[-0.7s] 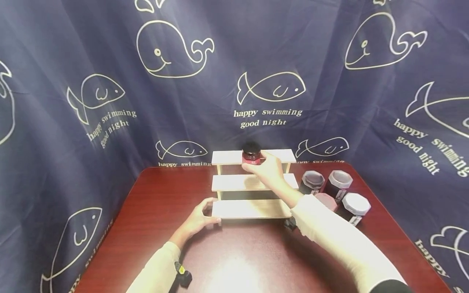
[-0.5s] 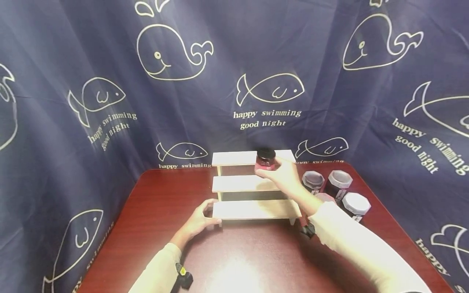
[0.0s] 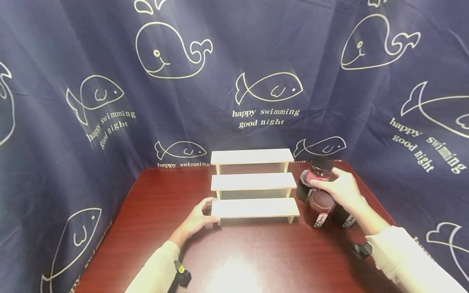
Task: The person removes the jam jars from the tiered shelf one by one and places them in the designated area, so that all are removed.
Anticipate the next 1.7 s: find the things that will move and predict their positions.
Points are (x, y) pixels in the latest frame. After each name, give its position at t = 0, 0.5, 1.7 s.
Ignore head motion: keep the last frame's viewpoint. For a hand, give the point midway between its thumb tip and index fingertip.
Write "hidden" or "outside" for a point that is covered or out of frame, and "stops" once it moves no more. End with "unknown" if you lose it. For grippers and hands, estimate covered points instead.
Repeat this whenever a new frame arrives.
red jam jar with black lid: (320, 170) (365, 177) (376, 209)
right hand: (320, 176) (365, 183) (377, 215)

